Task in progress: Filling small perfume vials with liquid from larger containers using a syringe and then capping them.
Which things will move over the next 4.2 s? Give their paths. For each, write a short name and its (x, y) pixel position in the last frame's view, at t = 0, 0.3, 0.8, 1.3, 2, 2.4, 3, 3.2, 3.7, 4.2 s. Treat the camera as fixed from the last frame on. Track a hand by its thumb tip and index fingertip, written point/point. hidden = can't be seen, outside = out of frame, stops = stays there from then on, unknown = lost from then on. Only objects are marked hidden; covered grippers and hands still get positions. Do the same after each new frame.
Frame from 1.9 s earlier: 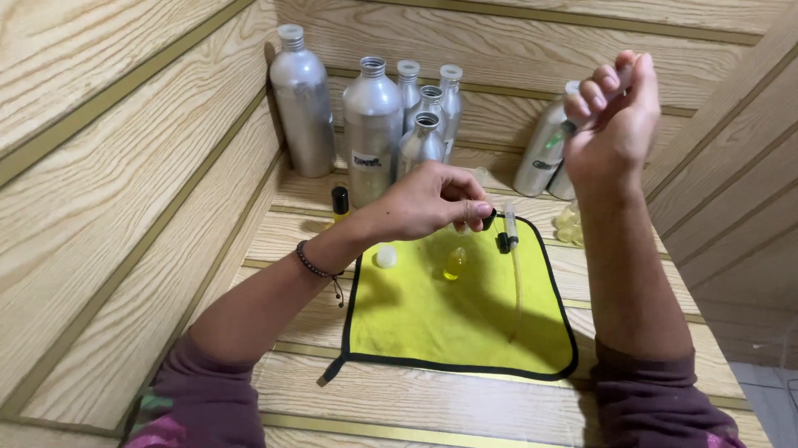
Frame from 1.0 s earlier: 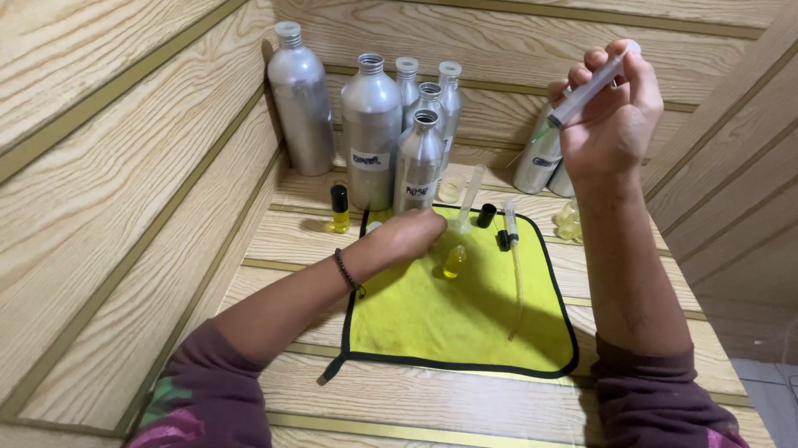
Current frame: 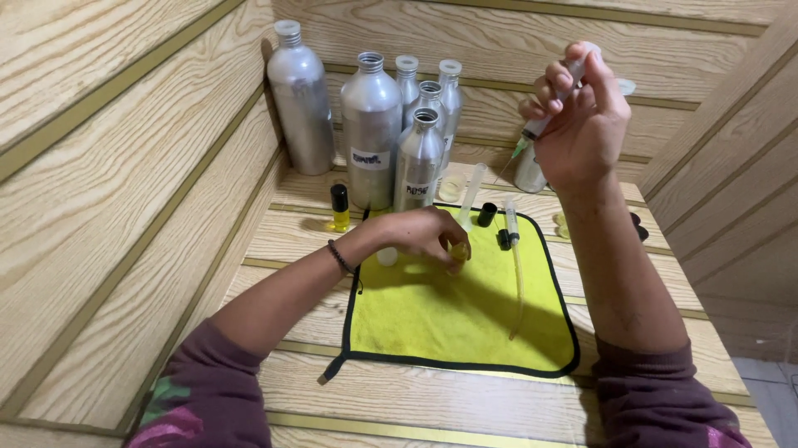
clear syringe with green needle hub: (552, 103) (522, 114) (529, 120) (519, 126) (499, 145) (499, 144) (501, 145) (502, 145) (502, 142) (518, 124)
small open glass vial of yellow perfume: (458, 258) (463, 242) (468, 230) (472, 231) stops
left hand: (457, 271)/(463, 261) (468, 253)/(471, 245) (474, 241)/(485, 233) (479, 243)/(487, 236) (485, 225)/(488, 216) (483, 225)/(486, 216) (484, 229)/(483, 220) (483, 230)/(482, 221) (483, 229)/(482, 226) (484, 234)/(480, 231)
right hand: (587, 55)/(574, 61) (551, 73)/(534, 70) (551, 74)/(537, 81) (538, 79)/(525, 88) (519, 91)/(500, 97) (528, 92)/(503, 98) (532, 92)/(505, 103) (535, 92)/(505, 104) (529, 90)/(500, 111) (575, 70)/(517, 104)

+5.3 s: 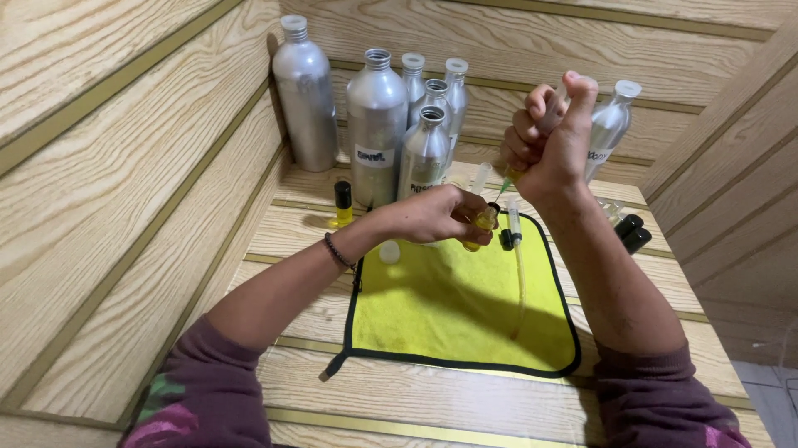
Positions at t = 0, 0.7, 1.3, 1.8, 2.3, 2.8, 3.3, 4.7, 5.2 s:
clear syringe with green needle hub: (537, 133) (535, 136) (532, 138) (529, 139) (526, 140) (525, 142) (524, 141) (509, 137) (510, 137)
left hand: (489, 242)/(486, 238) (491, 244)/(489, 240) (490, 243)/(486, 240) (492, 238)/(486, 237) (490, 237)/(488, 236) (492, 242)/(490, 233) (492, 241)/(491, 232) (493, 224)/(486, 223) (492, 226)/(483, 225)
right hand: (567, 76)/(538, 115) (558, 79)/(537, 115) (549, 85)/(534, 117) (544, 88)/(530, 115) (541, 93)/(527, 116) (541, 92)/(526, 111) (542, 90)/(525, 111) (526, 93)/(513, 110) (528, 92)/(513, 113)

